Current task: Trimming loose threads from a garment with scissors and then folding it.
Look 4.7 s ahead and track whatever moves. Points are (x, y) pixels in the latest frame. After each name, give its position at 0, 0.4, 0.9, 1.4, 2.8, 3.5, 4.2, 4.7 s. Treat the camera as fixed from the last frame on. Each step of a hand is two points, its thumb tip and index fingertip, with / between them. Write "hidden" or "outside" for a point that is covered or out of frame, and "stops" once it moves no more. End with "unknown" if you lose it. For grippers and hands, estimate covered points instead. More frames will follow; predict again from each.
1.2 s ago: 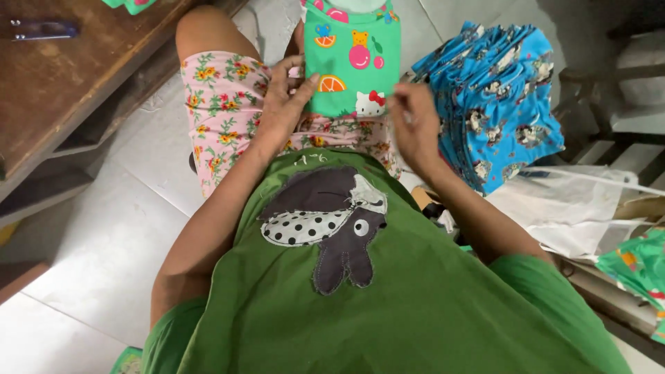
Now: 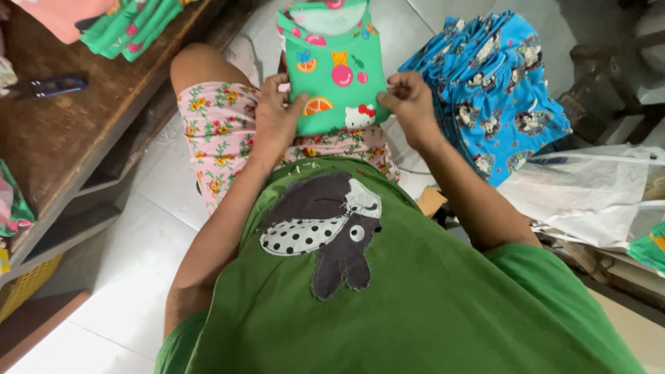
green fruit-print Hello Kitty shirt: (334, 71) (320, 65) (329, 69) (315, 75) (303, 66) (283, 90) outside outside
folded salmon-pink garment with hearts and black patches: (62, 15) (62, 15) (62, 15) (62, 15) (62, 15) outside outside outside
left hand: (304, 98)/(286, 79) (319, 65)/(308, 27) (322, 63)/(304, 63) (312, 67)/(296, 56) (277, 62)/(288, 60) outside outside outside
right hand: (379, 94)/(393, 77) (334, 50)/(349, 17) (361, 86)/(370, 87) (383, 69)/(351, 86) (328, 89)/(312, 83) (302, 100)/(289, 85) outside outside

